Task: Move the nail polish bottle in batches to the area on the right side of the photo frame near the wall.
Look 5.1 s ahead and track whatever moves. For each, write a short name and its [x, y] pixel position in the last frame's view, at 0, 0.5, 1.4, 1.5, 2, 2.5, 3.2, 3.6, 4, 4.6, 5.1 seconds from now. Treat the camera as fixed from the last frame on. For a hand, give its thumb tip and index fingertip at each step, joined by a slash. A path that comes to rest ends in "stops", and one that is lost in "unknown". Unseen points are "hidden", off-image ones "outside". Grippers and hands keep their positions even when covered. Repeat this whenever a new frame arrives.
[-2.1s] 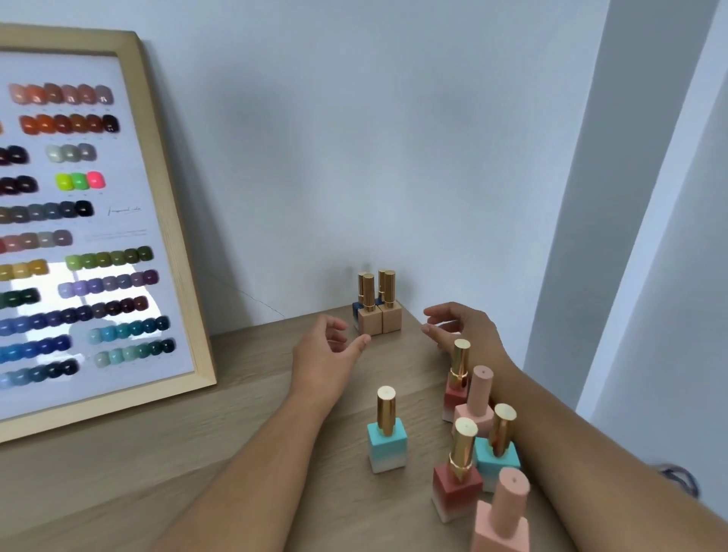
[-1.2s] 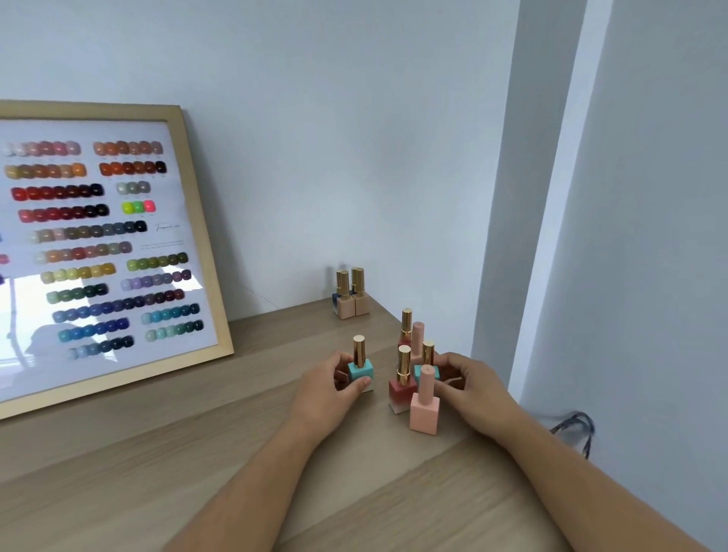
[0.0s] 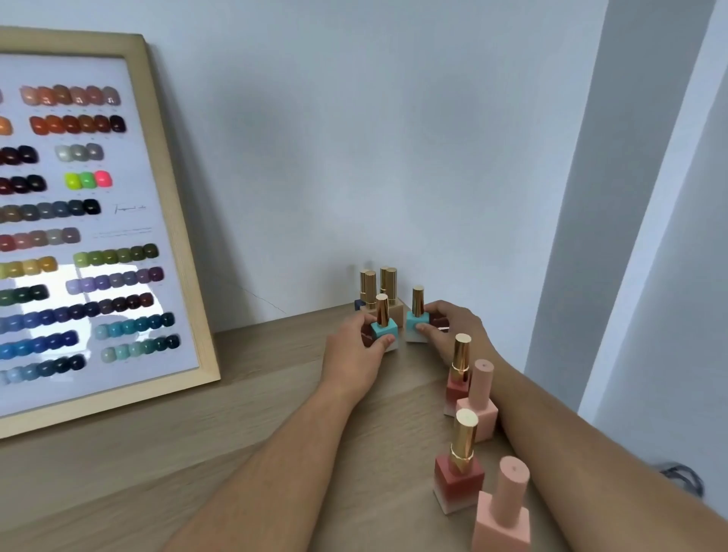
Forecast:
turquoise nail polish bottle with gold cap: [384, 328] [385, 330] [375, 318] [374, 318] stops
turquoise nail polish bottle with gold cap: [416, 319] [407, 324] [395, 313] stops
pink nail polish bottle: [478, 406] [478, 406] [478, 406] [478, 406] [478, 406] [478, 406] [478, 406] [477, 402] [439, 403] [374, 399] [381, 366]
pink nail polish bottle: [504, 516] [504, 516] [504, 516] [504, 516] [504, 516] [504, 516] [504, 516] [498, 518] [525, 468] [505, 376] [465, 327]
left hand: [392, 333]/[382, 314] [392, 334]/[380, 315] [379, 320]/[361, 306] [378, 319]/[359, 306] [377, 317]/[357, 304] [383, 346]/[363, 333] [465, 378]/[464, 351] [487, 383]/[493, 361] [441, 385]/[448, 380] [384, 388]/[378, 359] [385, 375]/[375, 353]
right hand: [417, 324]/[418, 310] [409, 327]/[404, 306] [397, 318]/[400, 300] [397, 317]/[400, 298] [393, 312]/[397, 295] [450, 308]/[444, 314] [531, 519]/[527, 509] [507, 546]/[508, 519] [532, 474]/[528, 477] [514, 374]/[512, 373] [466, 324]/[467, 327]

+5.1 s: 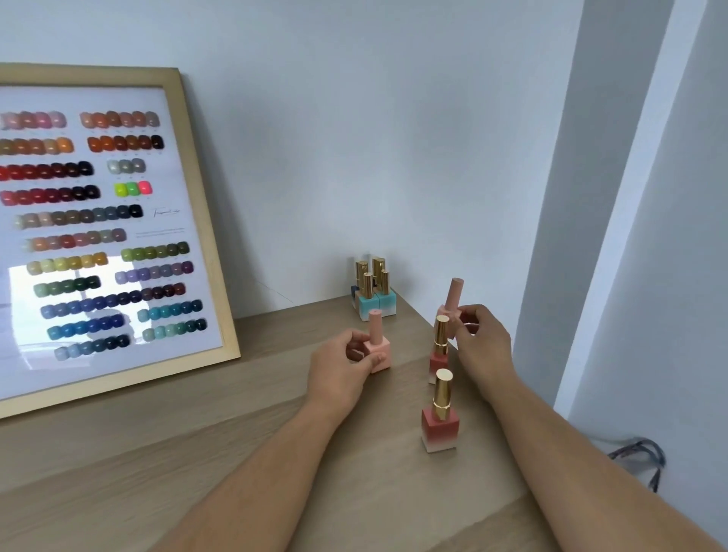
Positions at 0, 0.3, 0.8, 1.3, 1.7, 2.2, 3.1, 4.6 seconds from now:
pink nail polish bottle: [378, 346] [376, 317] [378, 310] [374, 309] [373, 305] [369, 301] [368, 291] [368, 291]
pink nail polish bottle: [449, 313] [420, 301] [396, 307] [391, 306] [389, 303] [384, 298] [383, 289] [383, 289]
red nail polish bottle with gold cap: [440, 419] [440, 419] [440, 419] [440, 419] [440, 419] [440, 419] [440, 419] [353, 357]
left hand: [381, 352]/[373, 334] [379, 322]/[371, 308] [383, 317]/[371, 304] [377, 318]/[364, 307] [375, 315]/[362, 305] [369, 308]/[357, 301] [367, 306]/[350, 298] [361, 361]/[356, 354]
right hand: [449, 310]/[451, 313] [423, 298]/[423, 300] [399, 307]/[398, 302] [396, 307]/[398, 297] [394, 304]/[396, 293] [388, 299]/[390, 289] [409, 288]/[408, 286] [421, 360]/[435, 358]

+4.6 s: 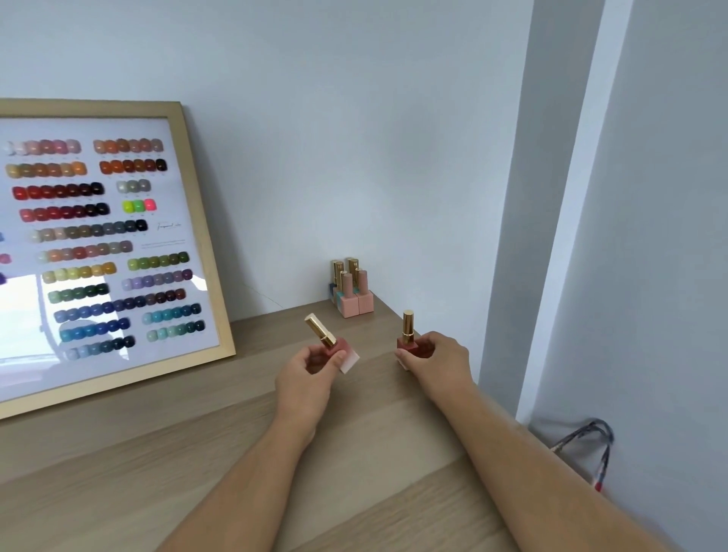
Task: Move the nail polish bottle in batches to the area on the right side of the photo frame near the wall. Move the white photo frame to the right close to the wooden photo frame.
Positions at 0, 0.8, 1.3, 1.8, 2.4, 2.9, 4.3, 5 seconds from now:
red nail polish bottle with gold cap: [337, 347] [353, 311] [354, 308] [351, 305] [352, 302] [352, 302] [339, 306] hidden
red nail polish bottle with gold cap: [407, 343] [377, 306] [371, 305] [368, 302] [367, 299] [367, 299] [353, 302] hidden
left hand: [343, 351]/[339, 344] [358, 317]/[352, 312] [358, 313]/[351, 306] [353, 310]/[341, 304] [353, 308]/[341, 303] [354, 309]/[343, 303] [256, 402]/[239, 385] outside
right hand: [395, 349]/[406, 347] [378, 307]/[379, 304] [373, 307]/[371, 301] [375, 304]/[375, 293] [372, 303]/[369, 292] [372, 302]/[371, 289] [313, 382]/[313, 357] outside

